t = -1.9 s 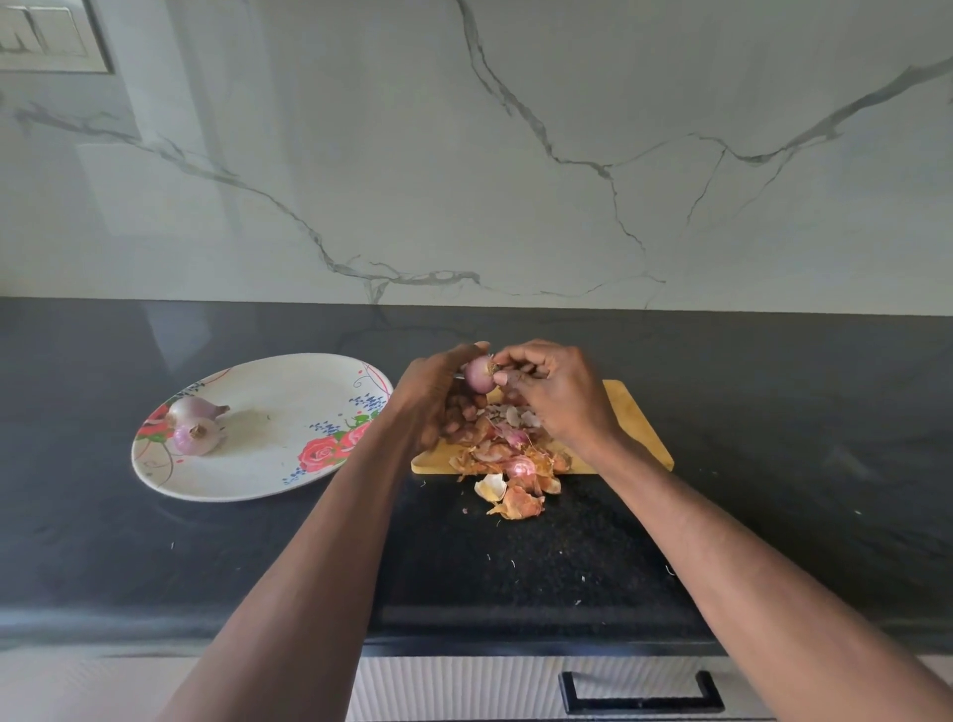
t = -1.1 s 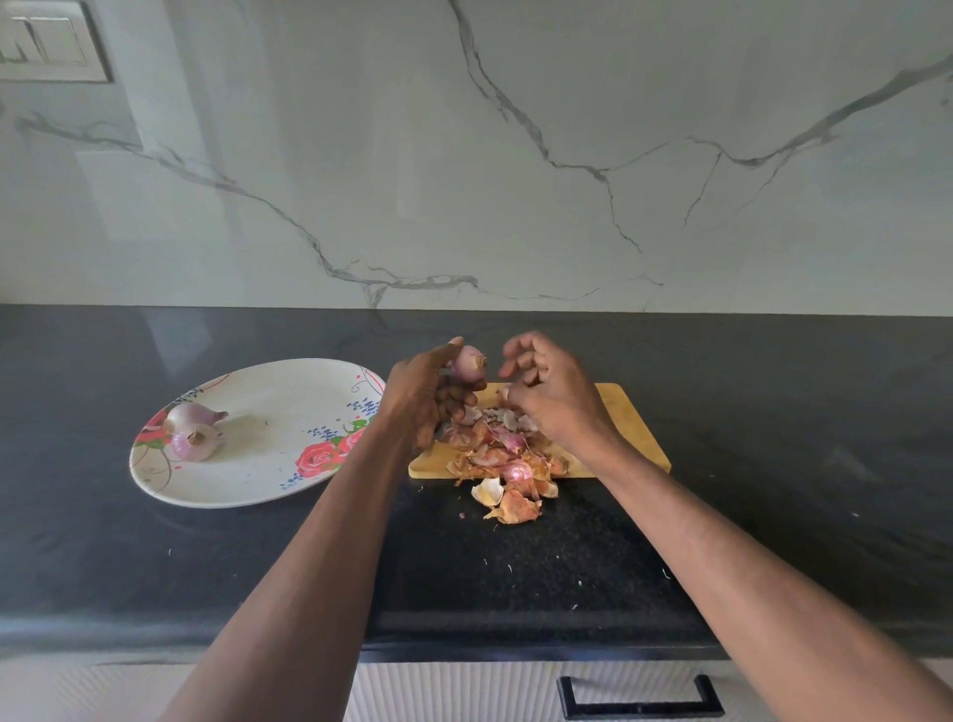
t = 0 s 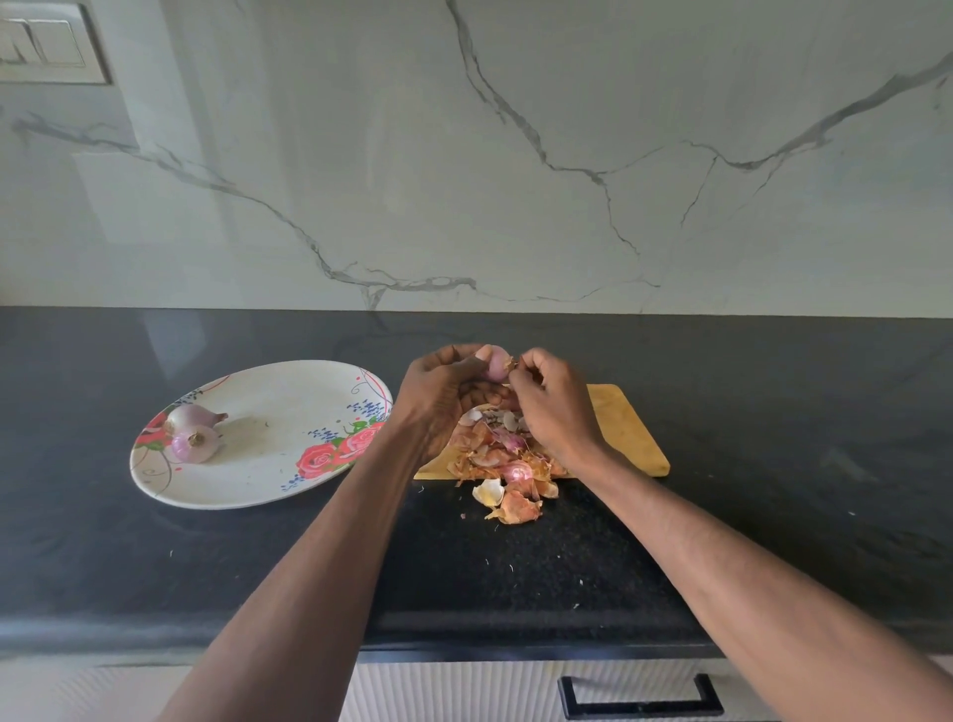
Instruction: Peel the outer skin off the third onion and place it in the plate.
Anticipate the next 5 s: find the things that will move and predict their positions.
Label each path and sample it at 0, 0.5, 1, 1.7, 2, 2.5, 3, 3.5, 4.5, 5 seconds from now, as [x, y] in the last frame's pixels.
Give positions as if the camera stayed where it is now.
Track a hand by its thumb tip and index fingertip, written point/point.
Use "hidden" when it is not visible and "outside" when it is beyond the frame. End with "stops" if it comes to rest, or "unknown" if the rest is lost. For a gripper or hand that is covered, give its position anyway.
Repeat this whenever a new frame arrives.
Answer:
peeled pale purple onion: [493, 363] [480, 362] [475, 362] [479, 368] [483, 365] [466, 360] [486, 356] [493, 369] [476, 357] [465, 358]
left hand: [487, 359]/[497, 362] [476, 344]/[482, 363] [470, 343]/[479, 367] [476, 354]/[486, 366] [470, 354]/[481, 358] [455, 356]/[473, 362] [490, 375]/[487, 344] [496, 399]/[497, 353] [471, 363]/[484, 354] [456, 369]/[468, 357]
right hand: [511, 366]/[509, 381] [505, 363]/[508, 351] [500, 388]/[498, 395] [495, 375]/[493, 369] [511, 367]/[505, 378] [502, 374]/[498, 352] [536, 365]/[517, 361] [501, 365]/[503, 349] [544, 366]/[526, 361] [537, 375]/[531, 350]

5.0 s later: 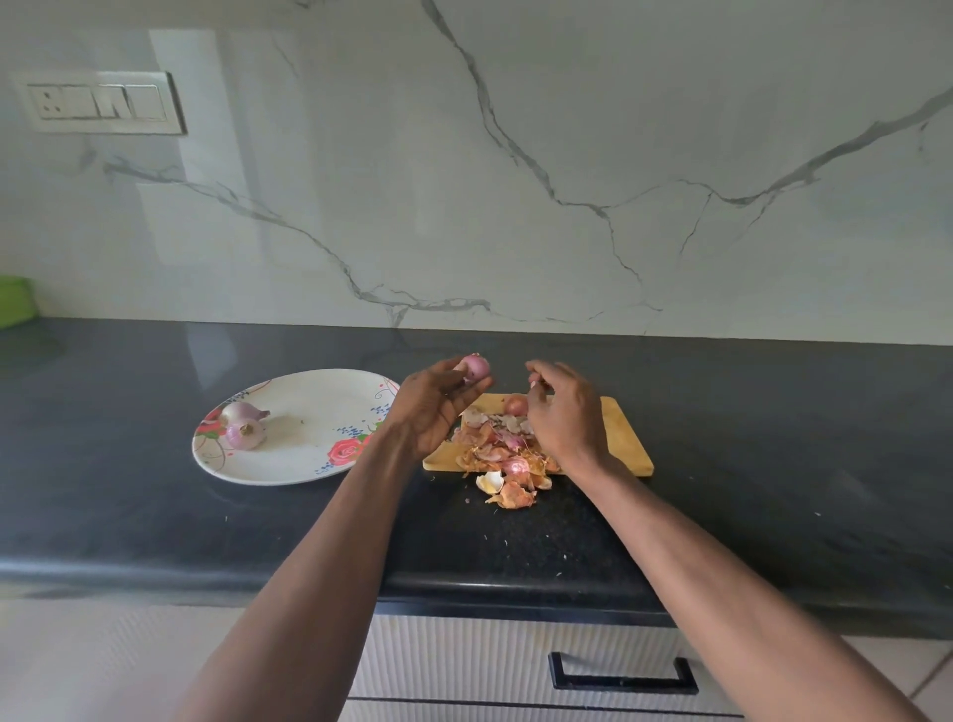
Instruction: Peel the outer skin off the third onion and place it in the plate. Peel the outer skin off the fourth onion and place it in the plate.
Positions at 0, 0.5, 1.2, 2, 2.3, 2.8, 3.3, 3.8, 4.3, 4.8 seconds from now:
peeled pale purple onion: [474, 368] [407, 405] [228, 389] [261, 423] [263, 420] stops
small reddish onion: [515, 405] [515, 405] [515, 405] [515, 405] [515, 405] [515, 405] [516, 405] [523, 355] [516, 355] [517, 361]
left hand: [465, 377]/[476, 367] [407, 393]/[411, 396] [240, 402]/[226, 375] [278, 420]/[274, 392] [269, 373]/[274, 354] [484, 368]/[489, 361] [479, 363]/[484, 360] [497, 361]/[502, 350] [510, 363]/[511, 354] [502, 357]/[508, 354]
right hand: [536, 384]/[531, 362] [491, 396]/[482, 381] [324, 392]/[314, 387] [349, 404]/[340, 403] [363, 388]/[350, 371] [543, 360]/[527, 357] [501, 388]/[501, 379] [526, 370]/[522, 349] [515, 374]/[520, 351] [522, 367]/[516, 347]

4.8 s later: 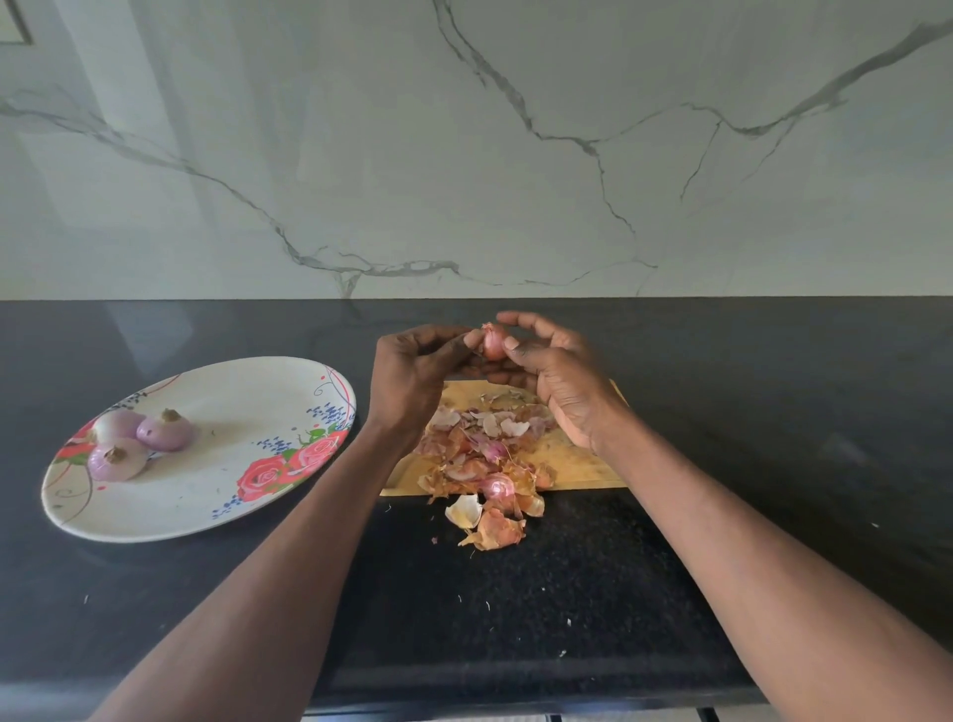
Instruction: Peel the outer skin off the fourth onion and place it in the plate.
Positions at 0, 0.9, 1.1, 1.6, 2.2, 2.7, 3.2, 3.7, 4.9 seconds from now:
small reddish onion: [494, 342] [503, 343] [511, 339] [502, 341] [475, 354] [475, 351] [476, 351] [460, 338] [479, 353]
left hand: [475, 339]/[483, 336] [469, 340]/[476, 350] [454, 338]/[459, 345] [474, 336]/[486, 333] [465, 348]/[474, 344] [464, 350]/[471, 343] [465, 350]/[474, 341] [447, 343]/[461, 330] [466, 351]/[478, 344]
right hand: [502, 350]/[493, 324] [504, 342]/[494, 327] [513, 343]/[508, 328] [508, 343]/[499, 332] [481, 364]/[478, 333] [500, 365]/[496, 370] [503, 354]/[500, 355] [504, 367]/[497, 366] [487, 358]/[488, 340]

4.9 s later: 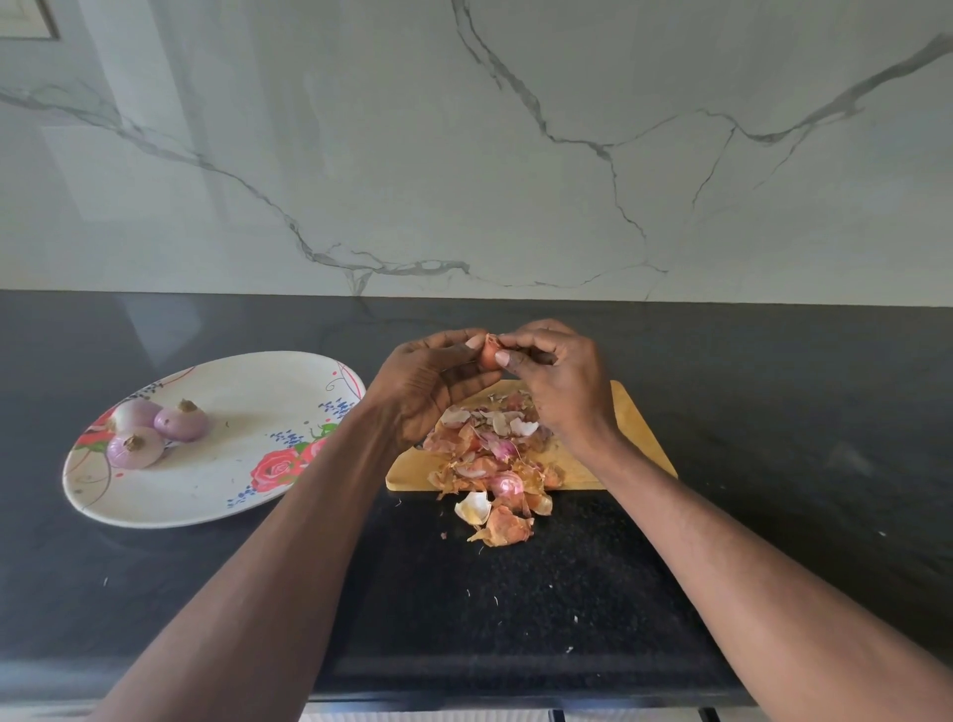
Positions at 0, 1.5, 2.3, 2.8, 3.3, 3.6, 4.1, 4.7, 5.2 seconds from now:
small reddish onion: [490, 353] [491, 350] [473, 347] [459, 339] [477, 357] [479, 359] [482, 358] [473, 358] [476, 364]
left hand: [477, 350]/[489, 343] [476, 351]/[493, 343] [463, 343]/[473, 342] [446, 337]/[453, 334] [476, 343]/[481, 346] [479, 338]/[481, 353] [475, 353]/[484, 348] [479, 337]/[476, 348] [484, 341]/[482, 359]
right hand: [498, 357]/[499, 340] [523, 344]/[520, 342] [524, 343]/[507, 346] [512, 361]/[509, 387] [492, 363]/[485, 334] [493, 362]/[489, 353] [503, 358]/[498, 353] [494, 357]/[494, 335] [490, 362]/[488, 361]

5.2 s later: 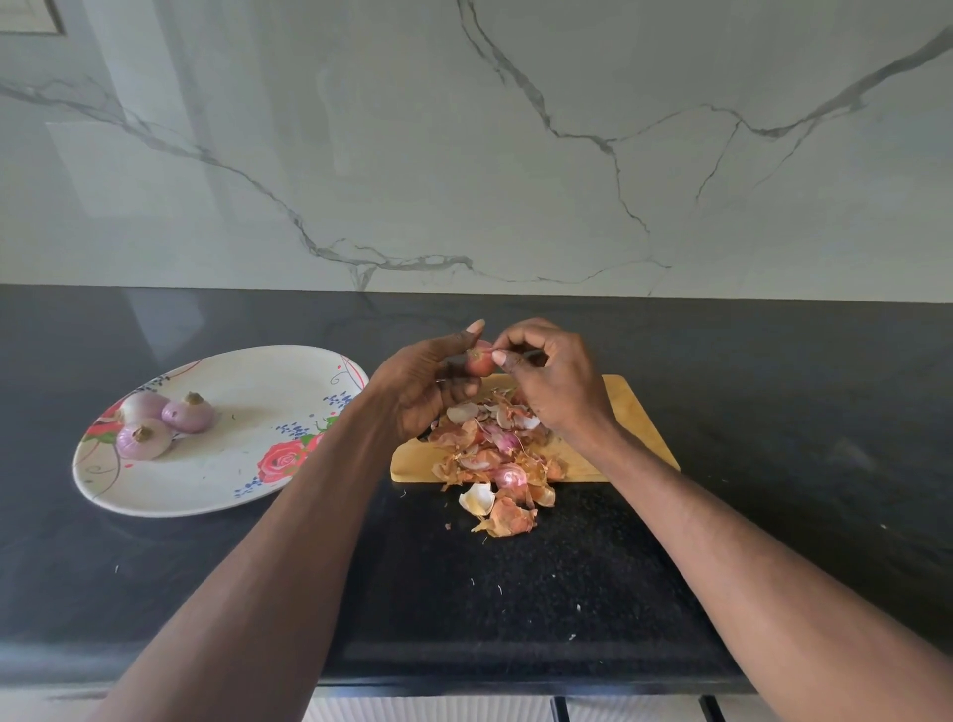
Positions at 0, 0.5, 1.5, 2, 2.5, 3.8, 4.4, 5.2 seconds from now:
small reddish onion: [479, 357] [483, 355] [490, 351] [466, 340] [483, 352] [490, 346] [504, 351] [491, 335]
left hand: [488, 335]/[486, 353] [477, 348]/[482, 350] [479, 354]/[490, 347] [456, 339]/[466, 333] [477, 341]/[482, 347] [484, 352]/[486, 334] [500, 357]/[509, 345] [487, 344]/[491, 327]
right hand: [494, 356]/[492, 354] [504, 352]/[498, 347] [515, 343]/[511, 341] [519, 340]/[516, 339] [492, 361]/[489, 330] [502, 340]/[506, 327] [529, 340]/[529, 327] [522, 346]/[512, 351]

